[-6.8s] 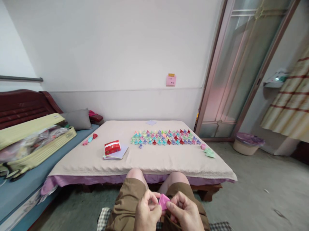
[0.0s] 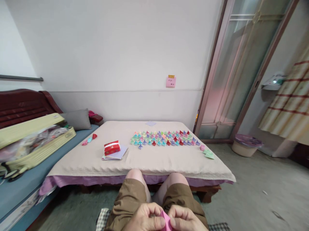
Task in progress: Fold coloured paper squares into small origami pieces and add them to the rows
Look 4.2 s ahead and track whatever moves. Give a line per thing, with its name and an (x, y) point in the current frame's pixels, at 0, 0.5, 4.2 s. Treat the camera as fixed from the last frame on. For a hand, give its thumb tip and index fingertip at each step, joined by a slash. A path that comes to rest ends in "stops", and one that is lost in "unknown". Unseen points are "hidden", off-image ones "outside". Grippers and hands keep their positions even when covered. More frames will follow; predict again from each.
pink origami paper: (167, 221) (167, 216) (165, 201)
left hand: (165, 221)/(163, 223) (167, 223)/(161, 217) (163, 206)/(160, 210)
right hand: (170, 221)/(171, 223) (166, 212)/(172, 218) (174, 202)/(176, 194)

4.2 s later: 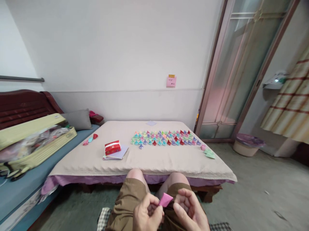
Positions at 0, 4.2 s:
pink origami paper: (165, 200) (167, 211)
left hand: (163, 205)/(160, 209) (167, 213)/(166, 221)
right hand: (175, 202)/(177, 193) (171, 215)/(174, 222)

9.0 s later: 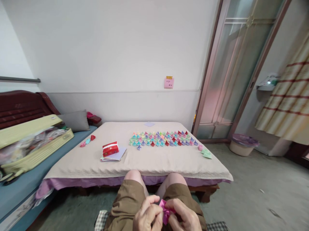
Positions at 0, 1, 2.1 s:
left hand: (158, 208)/(162, 213) (153, 210)/(162, 213) (153, 207)/(154, 207)

